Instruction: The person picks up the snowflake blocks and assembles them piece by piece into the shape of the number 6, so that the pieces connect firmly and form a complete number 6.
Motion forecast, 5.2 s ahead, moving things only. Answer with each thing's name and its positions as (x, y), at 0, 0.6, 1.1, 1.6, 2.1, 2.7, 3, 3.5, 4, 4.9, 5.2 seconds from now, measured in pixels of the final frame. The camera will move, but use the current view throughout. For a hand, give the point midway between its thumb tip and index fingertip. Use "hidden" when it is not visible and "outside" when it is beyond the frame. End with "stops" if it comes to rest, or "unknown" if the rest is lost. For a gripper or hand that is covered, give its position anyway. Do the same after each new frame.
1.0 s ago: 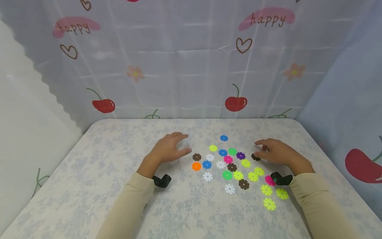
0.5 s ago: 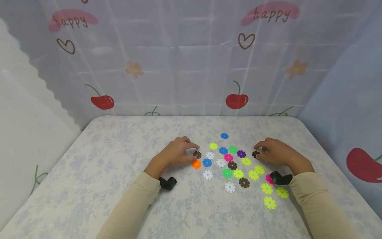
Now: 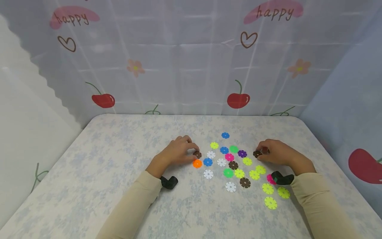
brown snowflake block: (198, 155) (195, 154) (198, 153) (201, 149) (209, 152) (209, 155) (209, 157) (210, 157) (208, 152) (206, 155) (207, 156)
brown snowflake block: (257, 153) (258, 154) (255, 152) (230, 143) (219, 149) (216, 153) (215, 154) (216, 154) (213, 146) (210, 150) (213, 151)
brown snowflake block: (233, 165) (233, 165) (233, 165) (233, 165) (233, 165) (233, 165) (233, 165) (233, 165) (233, 165) (232, 161) (229, 152)
left hand: (199, 155) (196, 156) (199, 153) (202, 147) (209, 150) (211, 153) (212, 154) (212, 154) (209, 150) (211, 151) (212, 153)
right hand: (258, 156) (260, 156) (259, 151) (234, 146) (223, 152) (220, 156) (220, 157) (221, 156) (237, 166) (234, 161) (231, 153)

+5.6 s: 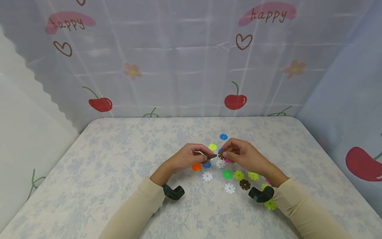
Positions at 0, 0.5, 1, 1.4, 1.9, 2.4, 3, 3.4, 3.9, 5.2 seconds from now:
brown snowflake block: (206, 159) (207, 160) (207, 159) hidden hidden hidden (205, 163) (203, 163) (197, 159) (202, 162)
brown snowflake block: (213, 156) (213, 157) (213, 157) (208, 153) (210, 152) (210, 155) (207, 155) (205, 155) (203, 155) (206, 157)
brown snowflake block: (221, 155) (220, 157) (220, 157) (213, 156) (217, 154) (216, 155) (216, 154) (214, 154) (208, 150) (210, 152)
pink snowflake block: (227, 160) (227, 160) (227, 160) (227, 160) (227, 160) (227, 160) (227, 160) (227, 160) (227, 160) (218, 150)

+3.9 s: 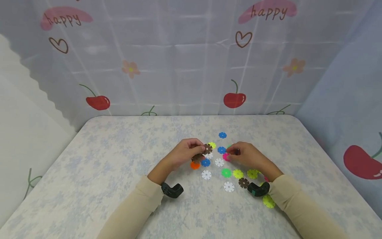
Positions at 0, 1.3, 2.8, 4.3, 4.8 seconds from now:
pink snowflake block: (226, 157) (218, 149) (212, 145) (213, 147) (213, 149)
white snowflake block: (219, 162) (219, 162) (219, 162) (222, 147) (222, 147)
right hand: (229, 155) (222, 150) (221, 155) (225, 146) (226, 146)

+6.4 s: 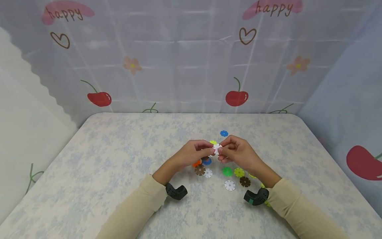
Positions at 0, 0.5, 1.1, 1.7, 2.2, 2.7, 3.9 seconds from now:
brown snowflake block: hidden (202, 169) (195, 162) (196, 162) (198, 164) (201, 165) (200, 166)
brown snowflake block: (205, 158) (203, 161) (195, 155) (196, 155) (197, 156) (199, 157) (201, 158)
pink snowflake block: (212, 151) (208, 157) (200, 149) (201, 148) (203, 150) (205, 151) (206, 153)
white snowflake block: (217, 149) (214, 153) (205, 145) (205, 145) (207, 146) (210, 147) (212, 150)
yellow snowflake block: hidden hidden (247, 160) (246, 158) (228, 145) (219, 147) (218, 150)
left hand: (216, 150) (214, 152) (205, 145) (205, 145) (207, 146) (210, 147) (211, 149)
right hand: (221, 149) (218, 152) (246, 155) (247, 158) (231, 146) (222, 150) (220, 154)

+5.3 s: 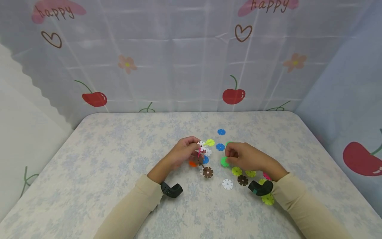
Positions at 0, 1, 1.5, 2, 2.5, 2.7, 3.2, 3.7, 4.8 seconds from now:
brown snowflake block: (208, 173) (212, 178) (210, 180) (210, 182) (211, 187) (208, 185) (207, 182) (207, 182) (206, 187)
brown snowflake block: (203, 167) (207, 173) (206, 174) (206, 177) (205, 181) (202, 180) (201, 177) (201, 178) (200, 182)
brown snowflake block: (199, 160) (203, 167) (201, 168) (201, 170) (199, 176) (197, 174) stops
pink snowflake block: (199, 152) (204, 159) (202, 161) (201, 163) (199, 168) (197, 166) stops
white snowflake block: (201, 145) (206, 151) (205, 153) (205, 156) (200, 160) (197, 159) (195, 158) (195, 158) (197, 160)
yellow snowflake block: hidden (212, 149) (211, 150) (210, 153) (206, 156) (203, 154) (200, 153) (200, 153) (203, 155)
green snowflake block: (225, 161) (220, 145) (217, 147) (216, 149) (212, 151) (208, 150) (205, 148) (206, 148) (209, 151)
yellow snowflake block: (236, 171) (236, 171) (236, 171) (236, 171) (236, 171) (236, 171) (236, 171) (226, 151) (215, 152)
left hand: (203, 147) (207, 153) (207, 153) (208, 154) (210, 152) (207, 150) (203, 149) (204, 149) (208, 151)
right hand: (229, 160) (224, 145) (222, 148) (220, 150) (218, 151) (226, 161) (238, 172) (228, 153) (218, 156)

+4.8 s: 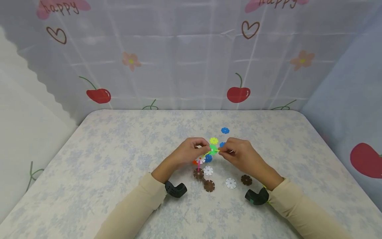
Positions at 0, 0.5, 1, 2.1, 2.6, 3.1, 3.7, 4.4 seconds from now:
brown snowflake block: (209, 186) (214, 188) (212, 184) (213, 184) (216, 186) (217, 187) stops
brown snowflake block: (204, 181) (208, 184) (206, 180) (206, 180) (209, 183) (211, 183) stops
brown snowflake block: (198, 174) (201, 179) (200, 175) (200, 175) (203, 178) (204, 179) stops
yellow snowflake block: (219, 151) (218, 152) (211, 148) (213, 147) (217, 150) stops
yellow snowflake block: (255, 173) (255, 173) (255, 173) (237, 152) (226, 149) (225, 147) (224, 147) (221, 150)
right hand: (222, 156) (221, 156) (251, 172) (238, 152) (228, 148) (227, 147) (227, 147) (225, 149)

